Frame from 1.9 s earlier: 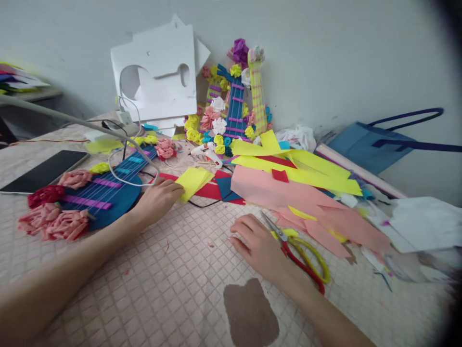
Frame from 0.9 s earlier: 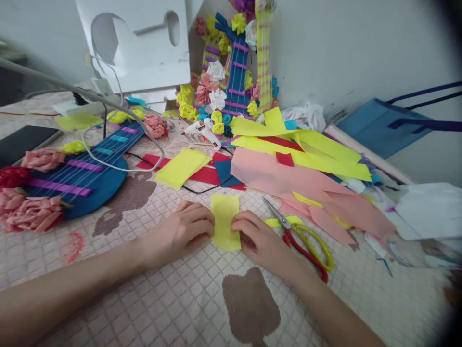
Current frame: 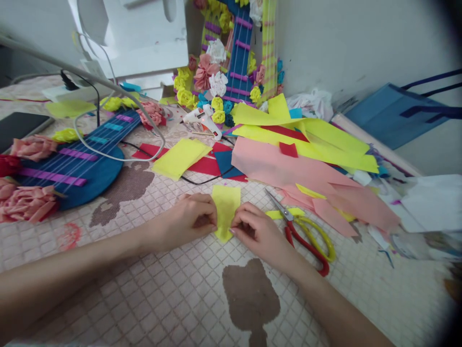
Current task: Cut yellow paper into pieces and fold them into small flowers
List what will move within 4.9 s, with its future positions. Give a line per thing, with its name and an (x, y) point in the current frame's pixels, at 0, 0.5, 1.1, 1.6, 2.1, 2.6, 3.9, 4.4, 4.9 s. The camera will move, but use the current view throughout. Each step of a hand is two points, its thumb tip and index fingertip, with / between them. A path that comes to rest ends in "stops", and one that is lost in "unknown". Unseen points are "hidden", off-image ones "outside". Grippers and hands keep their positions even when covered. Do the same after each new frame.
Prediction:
left hand: (214, 224)/(213, 230) (214, 224)/(212, 226) (216, 223)/(214, 225) (217, 223)/(214, 225) (219, 223)/(219, 228) (218, 237)/(220, 226) (218, 232)/(221, 230) (214, 233)/(221, 226) (216, 224)/(218, 226)

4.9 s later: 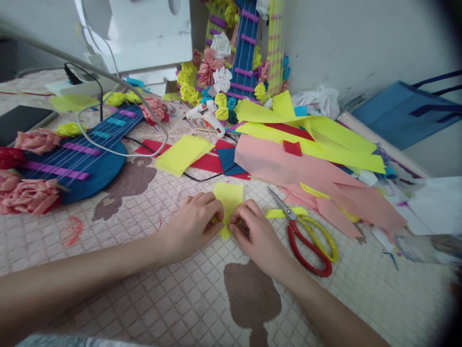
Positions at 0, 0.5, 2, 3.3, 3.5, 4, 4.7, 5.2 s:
small yellow paper piece: (228, 206) (228, 206) (229, 204) (228, 205) (228, 206) (227, 207) (225, 210) (225, 217)
left hand: (218, 221)/(220, 223) (219, 221)/(220, 224) (225, 231)/(223, 223) (215, 222)/(220, 220) (217, 221)/(219, 223) (214, 220)/(216, 219) (209, 201)/(212, 197) (219, 219)/(215, 212)
right hand: (235, 225)/(233, 226) (235, 225)/(233, 228) (239, 224)/(235, 223) (232, 229)/(232, 219) (234, 227)/(232, 220) (230, 230)/(230, 220) (239, 193)/(240, 181) (246, 196)/(245, 183)

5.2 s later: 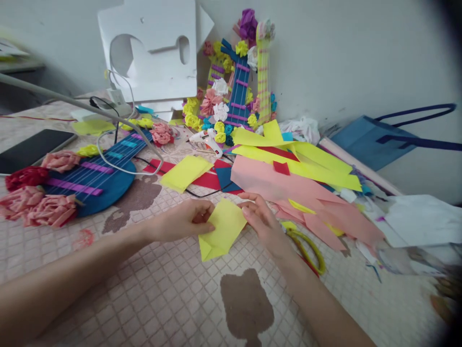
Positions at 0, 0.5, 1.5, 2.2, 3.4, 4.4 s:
left hand: (217, 231)/(214, 226) (216, 222)/(213, 218) (212, 237)/(215, 222) (214, 239)/(214, 245) (219, 239)/(219, 246) (215, 236)/(219, 238)
right hand: (240, 211)/(240, 200) (240, 216)/(245, 201) (236, 240)/(233, 244) (239, 252)/(232, 250) (236, 244)/(233, 248) (234, 240)/(232, 242)

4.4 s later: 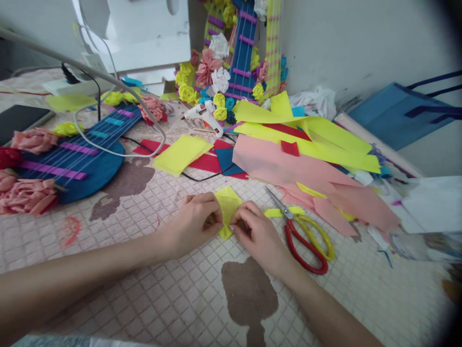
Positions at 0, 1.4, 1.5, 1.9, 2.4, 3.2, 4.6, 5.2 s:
left hand: (215, 222)/(219, 225) (218, 221)/(220, 225) (218, 222)/(220, 225) (219, 235)/(220, 225) (223, 238)/(221, 224) (224, 231)/(225, 230) (216, 226)/(222, 219) (217, 220)/(217, 223)
right hand: (236, 226)/(234, 229) (234, 225)/(230, 227) (234, 227)/(230, 227) (232, 235)/(229, 228) (229, 230)/(229, 227) (233, 233)/(229, 225) (234, 226)/(233, 227) (234, 224)/(233, 226)

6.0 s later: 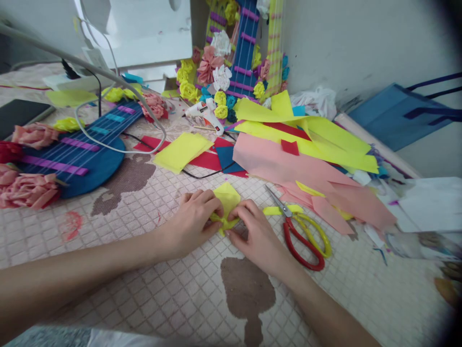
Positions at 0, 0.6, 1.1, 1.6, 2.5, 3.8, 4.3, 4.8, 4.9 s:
left hand: (216, 221)/(219, 219) (215, 221)/(220, 219) (217, 222)/(219, 219) (221, 221)/(221, 222) (223, 223)/(219, 220) (222, 226)/(228, 227) (222, 227)/(224, 221) (217, 220)/(221, 221) (219, 220)/(222, 218)
right hand: (231, 230)/(231, 224) (227, 234)/(229, 224) (231, 227)/(229, 223) (230, 226)/(229, 223) (236, 220)/(229, 221) (249, 215)/(240, 211) (242, 216)/(230, 215) (239, 212)/(233, 215) (237, 214)/(232, 219)

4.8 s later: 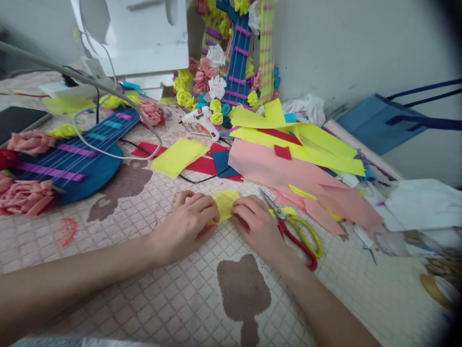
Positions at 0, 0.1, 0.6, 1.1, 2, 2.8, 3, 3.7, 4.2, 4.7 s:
small yellow paper piece: (224, 206) (225, 205) (218, 216) (215, 218) (214, 215) stops
left hand: (214, 223)/(217, 224) (215, 224)/(218, 222) (201, 218)/(202, 222) (198, 219)/(198, 225) (196, 219)/(194, 221) stops
right hand: (235, 216)/(229, 218) (233, 218)/(228, 223) (240, 222)/(232, 216) (235, 226)/(231, 226) (233, 225)/(233, 230) (231, 224)/(232, 229) stops

